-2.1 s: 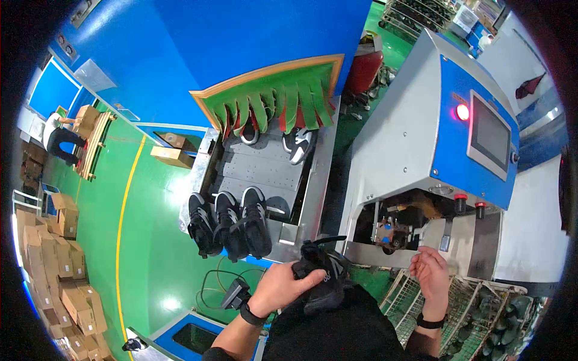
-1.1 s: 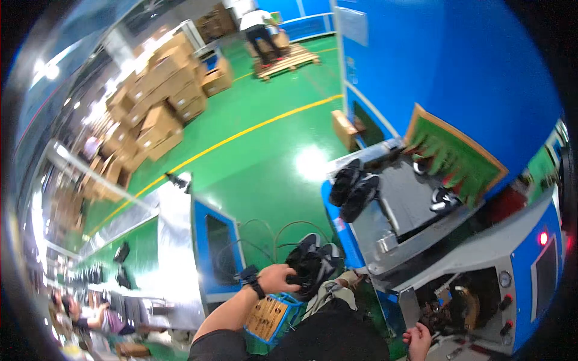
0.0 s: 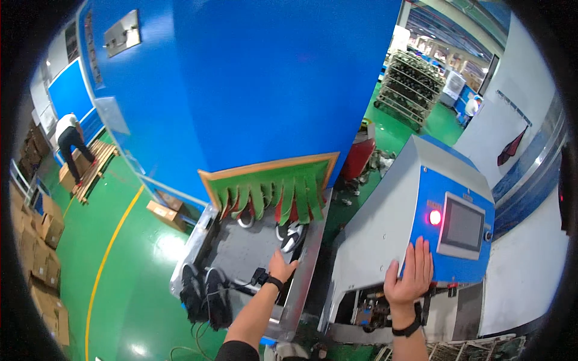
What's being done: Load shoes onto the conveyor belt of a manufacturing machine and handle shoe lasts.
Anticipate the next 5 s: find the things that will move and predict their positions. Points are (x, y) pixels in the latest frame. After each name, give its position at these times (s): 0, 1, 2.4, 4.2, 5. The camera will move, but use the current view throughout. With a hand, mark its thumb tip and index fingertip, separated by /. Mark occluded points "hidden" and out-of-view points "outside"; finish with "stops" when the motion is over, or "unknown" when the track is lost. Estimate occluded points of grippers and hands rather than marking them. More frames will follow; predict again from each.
black and white sneaker: (290, 236) (340, 318) (385, 322) outside outside
left hand: (296, 263)/(277, 247) (327, 358)/(322, 336) (342, 349)/(333, 350) outside outside
right hand: (397, 263)/(415, 244) (338, 325)/(360, 292) (382, 319)/(396, 294) outside/(406, 358) unknown

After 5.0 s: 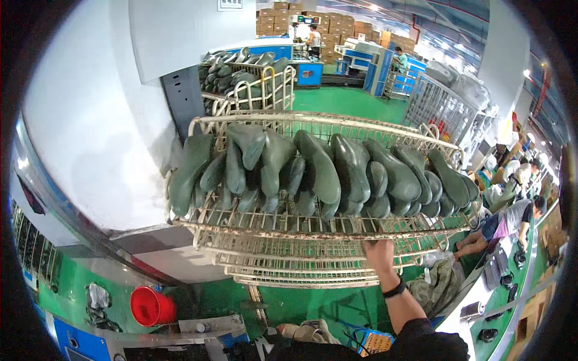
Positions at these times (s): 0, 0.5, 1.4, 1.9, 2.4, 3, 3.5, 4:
right hand: (375, 243)/(386, 229) (382, 220)/(385, 214) unknown

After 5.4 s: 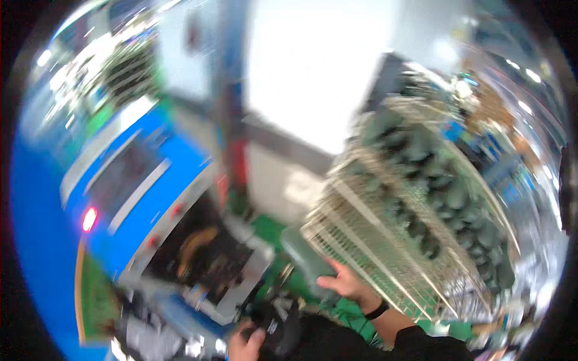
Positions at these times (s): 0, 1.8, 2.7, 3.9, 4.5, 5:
black and white sneaker: (275, 325) outside stops
black and white sneaker: (144, 317) (144, 317) (144, 317) (141, 320) (199, 311) (268, 278)
green shoe last: hidden hidden hidden hidden (166, 313) (240, 290)
left hand: (260, 333)/(257, 337) outside unknown
right hand: (320, 281)/(318, 259) (263, 275)/(253, 264) (237, 305)/(228, 302) (138, 279)/(124, 257) (199, 328)/(182, 273) (271, 271)/(250, 256)

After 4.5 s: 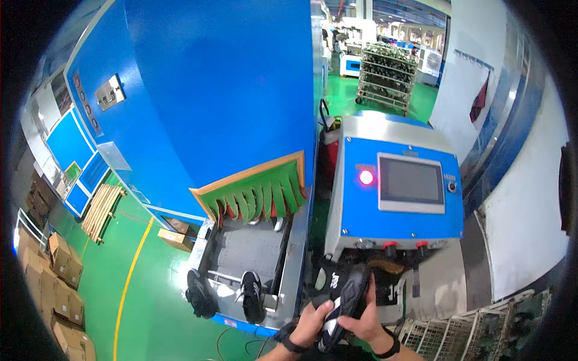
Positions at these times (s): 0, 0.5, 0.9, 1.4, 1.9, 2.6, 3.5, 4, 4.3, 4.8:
black and white sneaker: (252, 296) (252, 296) (252, 296) (254, 298) (220, 289) (210, 292) stops
black and white sneaker: (341, 302) (387, 329) (392, 310) (387, 298) (388, 294) (330, 354) (385, 347) hidden hidden hidden
green shoe last: (321, 279) (367, 317) hidden hidden hidden (372, 307) outside hidden hidden hidden
left hand: (330, 303)/(334, 300) (360, 333)/(356, 336) (298, 324)/(293, 326) (261, 320)/(253, 319) (237, 309)/(229, 303) (335, 339)/(334, 343) outside/(371, 360) (382, 359)/(373, 358) (327, 340)/(324, 343) (344, 333)/(340, 332)
right hand: (342, 317)/(369, 273) (399, 329)/(397, 306) (394, 305)/(408, 280) (377, 286)/(393, 266) (381, 289)/(404, 269) (364, 325)/(379, 315) outside unknown

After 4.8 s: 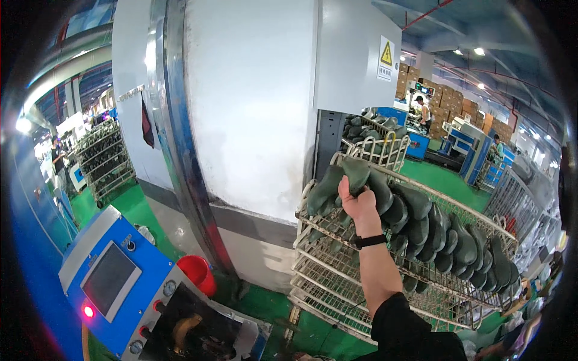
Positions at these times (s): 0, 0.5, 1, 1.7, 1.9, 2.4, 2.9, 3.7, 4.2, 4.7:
black and white sneaker: outside outside outside outside outside outside (235, 358) (200, 349) (202, 350) (215, 353)
green shoe last: hidden hidden hidden hidden hidden outside (218, 357) hidden hidden hidden
left hand: outside outside outside outside outside outside outside outside outside (205, 328)/(192, 324)
right hand: (360, 182)/(354, 173) (247, 277)/(244, 278) (123, 348)/(110, 327) (128, 356)/(114, 338) (129, 355)/(116, 336) outside (260, 350)/(254, 347) (207, 351)/(186, 327) (211, 352)/(195, 328) (231, 351)/(233, 330)

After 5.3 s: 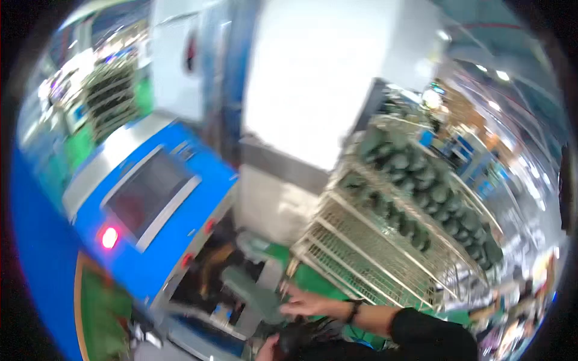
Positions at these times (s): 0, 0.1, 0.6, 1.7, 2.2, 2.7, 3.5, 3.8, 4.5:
black and white sneaker: (298, 341) hidden hidden outside outside hidden hidden hidden hidden
black and white sneaker: (150, 326) (150, 326) (150, 326) (150, 326) (150, 326) (150, 326) (148, 324) (143, 325) (241, 331)
green shoe last: (254, 294) (262, 290) (439, 211) hidden hidden hidden hidden hidden hidden
left hand: (283, 331)/(293, 327) (279, 335)/(288, 336) (269, 322)/(274, 320) outside outside unknown
right hand: (296, 314)/(295, 293) (268, 304)/(266, 285) (455, 233)/(442, 217) (301, 245)/(295, 246) (259, 283)/(254, 282) (259, 327)/(250, 326) (183, 293)/(172, 256) (181, 295)/(170, 261) (264, 337)/(219, 287)

